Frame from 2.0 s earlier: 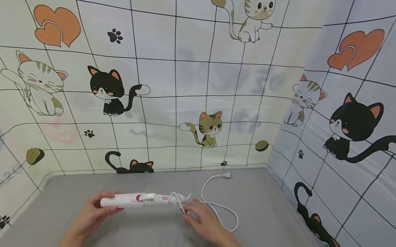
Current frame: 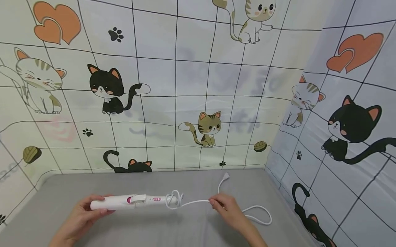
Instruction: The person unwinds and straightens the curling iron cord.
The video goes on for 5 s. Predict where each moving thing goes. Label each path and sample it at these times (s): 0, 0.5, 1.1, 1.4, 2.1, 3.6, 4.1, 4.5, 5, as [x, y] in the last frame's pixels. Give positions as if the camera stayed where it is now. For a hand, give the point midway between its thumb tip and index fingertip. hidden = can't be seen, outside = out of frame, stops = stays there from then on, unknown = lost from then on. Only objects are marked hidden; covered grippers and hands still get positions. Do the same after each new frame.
white curling iron with cord: [133, 201] [135, 199] [136, 199] [136, 198] [131, 202] [128, 205] [127, 205] [125, 205] [114, 204]
left hand: [107, 206] [110, 203] [111, 202] [111, 202] [104, 207] [102, 208] [101, 209] [99, 209] [87, 211]
right hand: [212, 203] [201, 200] [188, 205] [187, 208] [190, 209] [194, 204] [188, 204] [194, 203] [210, 202]

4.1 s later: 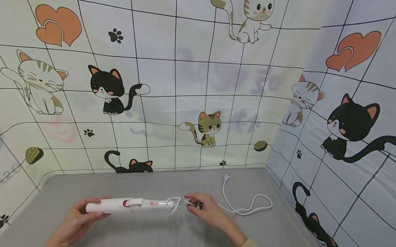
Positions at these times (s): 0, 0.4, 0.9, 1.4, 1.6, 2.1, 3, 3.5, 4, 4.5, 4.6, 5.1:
white curling iron with cord: [128, 204] [126, 204] [115, 203] [117, 202] [118, 202] [119, 200] [113, 204] [95, 209] [99, 209] [104, 205] stops
left hand: [103, 208] [100, 208] [89, 210] [90, 208] [91, 208] [94, 205] [87, 209] [62, 214] [68, 215] [76, 210] [77, 209] [76, 207]
right hand: [188, 203] [194, 202] [210, 201] [207, 205] [201, 204] [182, 209] [190, 213] [212, 210] [198, 213] [179, 206] stops

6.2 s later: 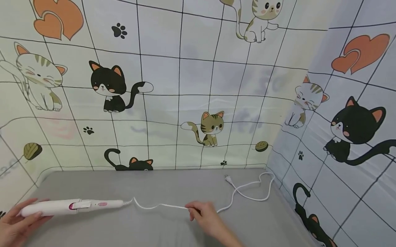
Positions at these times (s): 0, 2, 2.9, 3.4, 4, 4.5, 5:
white curling iron with cord: [75, 207] [67, 217] stops
left hand: [39, 204] [43, 205] [56, 214] [61, 215] stops
right hand: [190, 209] [240, 197] [249, 196] [249, 200] [249, 196] [250, 193] [252, 193]

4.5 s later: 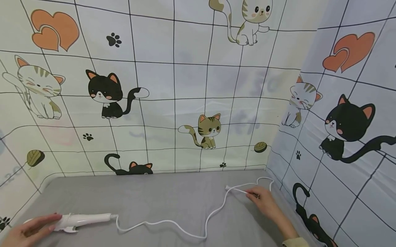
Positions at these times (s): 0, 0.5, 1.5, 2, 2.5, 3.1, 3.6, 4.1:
left hand: [62, 220] [62, 220] [62, 220] [62, 219] [75, 215] [123, 216] [123, 226] unknown
right hand: [248, 195] [251, 194] [257, 221] [263, 230] [251, 218] [230, 195] [232, 195] unknown

